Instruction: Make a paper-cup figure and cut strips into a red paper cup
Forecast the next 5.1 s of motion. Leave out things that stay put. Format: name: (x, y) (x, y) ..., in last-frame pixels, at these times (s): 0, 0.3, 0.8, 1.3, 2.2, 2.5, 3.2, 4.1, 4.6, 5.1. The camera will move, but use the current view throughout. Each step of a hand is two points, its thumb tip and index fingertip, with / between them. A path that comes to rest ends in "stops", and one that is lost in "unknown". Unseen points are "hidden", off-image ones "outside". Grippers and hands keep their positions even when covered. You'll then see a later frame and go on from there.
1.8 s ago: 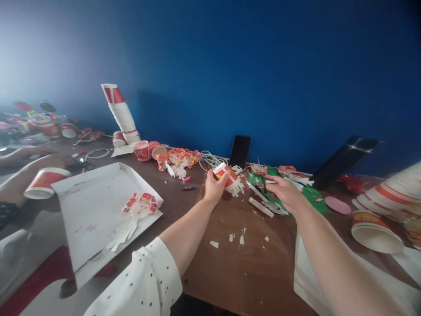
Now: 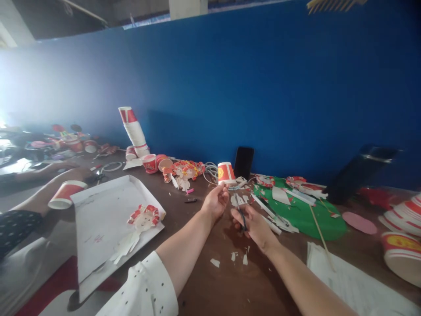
red paper cup with yellow emblem: (226, 174) (232, 176) (237, 179) (238, 179) (236, 180) (235, 181) (238, 182) (238, 182) (241, 184) (241, 184)
black-handled scissors: (240, 213) (240, 211) (243, 208) (243, 208) (243, 208) (242, 207) (245, 204) (245, 203) (247, 201) (248, 200)
left hand: (223, 184)/(225, 184) (229, 186)/(232, 189) (233, 188)/(237, 195) (233, 189)/(238, 195) (234, 190)/(237, 195) (232, 189)/(233, 196) (236, 192)/(237, 200) (236, 193)/(236, 199) (238, 195)/(238, 200) unknown
right hand: (232, 212)/(236, 211) (232, 211)/(236, 209) (234, 208)/(237, 207) (235, 208)/(237, 207) (234, 208)/(238, 210) (232, 209)/(236, 210) (235, 206)/(239, 205) (236, 206)/(241, 207) (239, 202)/(243, 203) (240, 201)/(242, 202)

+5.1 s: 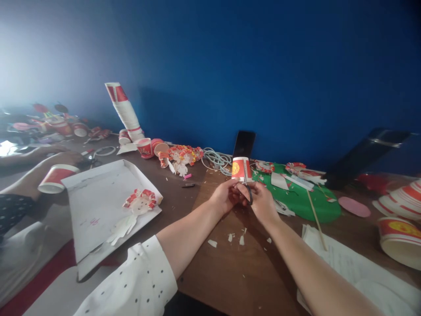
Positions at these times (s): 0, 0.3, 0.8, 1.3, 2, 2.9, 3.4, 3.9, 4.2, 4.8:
red paper cup with yellow emblem: (241, 169) (242, 169) (242, 169) (242, 169) (239, 169) (228, 164) (243, 170) (245, 169) (247, 168) (236, 159)
black-handled scissors: (247, 184) (248, 184) (249, 183) (249, 183) (250, 187) (249, 189) (261, 182) (264, 184) (268, 183) (252, 187)
right hand: (239, 185)/(241, 187) (240, 183)/(241, 187) (241, 183)/(242, 188) (241, 183)/(244, 190) (243, 186)/(246, 191) (239, 190)/(242, 190) (249, 182)/(253, 180) (252, 182)/(256, 181) (256, 180)/(261, 181) (243, 185)/(243, 188)

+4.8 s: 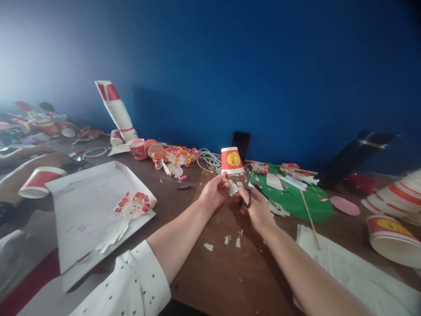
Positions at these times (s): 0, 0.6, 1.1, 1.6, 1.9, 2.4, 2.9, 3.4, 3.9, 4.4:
red paper cup with yellow emblem: (232, 161) (233, 163) (235, 166) (235, 166) (234, 167) (233, 167) (236, 169) stops
black-handled scissors: (248, 189) (236, 198) (236, 198) (237, 197) (237, 196) (236, 195) (238, 193) stops
left hand: (224, 173)/(226, 174) (226, 174)/(229, 177) (228, 176)/(230, 181) (229, 177)/(232, 183) (229, 177)/(231, 182) (228, 178)/(231, 183) (233, 179)/(233, 188) (233, 180)/(234, 188) (228, 177)/(229, 187) (231, 178)/(233, 189)
right hand: (239, 187)/(239, 189) (225, 199)/(230, 198) (226, 198)/(230, 198) (227, 196)/(230, 196) (227, 196)/(229, 197) (226, 195)/(229, 198) (228, 192)/(229, 191) (228, 192)/(230, 192) (227, 194)/(230, 194) (230, 191)/(234, 193)

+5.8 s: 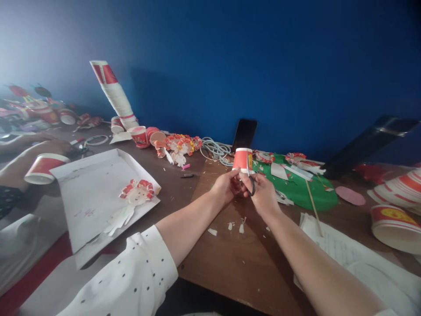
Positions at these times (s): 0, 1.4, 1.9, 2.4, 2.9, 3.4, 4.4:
red paper cup with yellow emblem: (243, 161) (242, 160) (239, 159) (233, 152) (237, 154) stops
black-handled scissors: (250, 176) (250, 179) (248, 182) (241, 188) stops
left hand: (239, 167)/(238, 175) (232, 164)/(231, 171) (228, 163)/(228, 165) (230, 162)/(229, 164) (233, 163)/(233, 167) stops
right hand: (241, 174)/(243, 179) (242, 176)/(245, 179) (237, 182)/(242, 182) (230, 187)/(236, 186) (232, 184)/(238, 184) stops

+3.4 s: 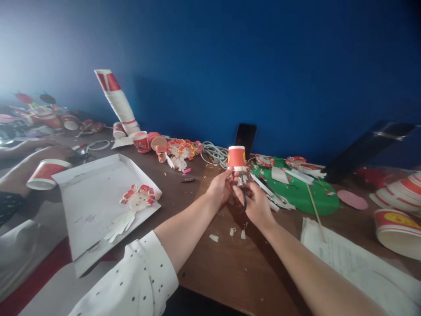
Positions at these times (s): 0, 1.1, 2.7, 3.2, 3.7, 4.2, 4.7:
red paper cup with yellow emblem: (237, 158) (237, 159) hidden (246, 163) (247, 164) (245, 164) (240, 159)
black-handled scissors: (243, 190) (243, 190) (248, 182) (250, 181) (251, 182) (251, 183) (248, 186)
right hand: (234, 189)/(239, 191) (233, 188)/(238, 189) (239, 181)/(243, 183) (240, 178)/(242, 183) (242, 178)/(244, 183) (241, 181)/(245, 183) (238, 184)/(241, 185)

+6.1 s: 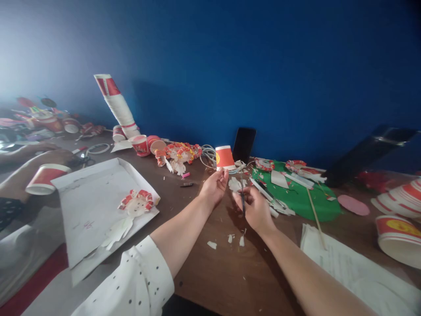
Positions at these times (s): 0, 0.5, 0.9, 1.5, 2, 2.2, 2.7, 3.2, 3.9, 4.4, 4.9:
red paper cup with yellow emblem: (225, 158) (245, 167) (246, 167) (245, 165) (258, 169) (254, 184) (243, 177) (250, 178) (244, 174) (240, 173) (224, 165)
black-handled scissors: (243, 197) (263, 185) (271, 182) (265, 183) (281, 177) (278, 175) (273, 179) (276, 180) (269, 181) (267, 183) (241, 197)
left hand: (221, 169)/(221, 169) (240, 181)/(241, 179) (245, 183)/(245, 181) (241, 178)/(240, 178) (237, 169)/(242, 182) (239, 171)/(236, 165) (238, 171)/(239, 176) (236, 173)/(230, 172) (250, 185)/(250, 187) (247, 181)/(244, 183) (232, 170)/(230, 172)
right hand: (233, 195)/(239, 193) (250, 183)/(255, 178) (257, 180)/(262, 175) (252, 181)/(255, 177) (272, 176)/(272, 175) (269, 181)/(267, 177) (259, 183)/(264, 173) (262, 180)/(268, 174) (255, 182)/(263, 175) (253, 182)/(258, 177) (230, 198)/(231, 193)

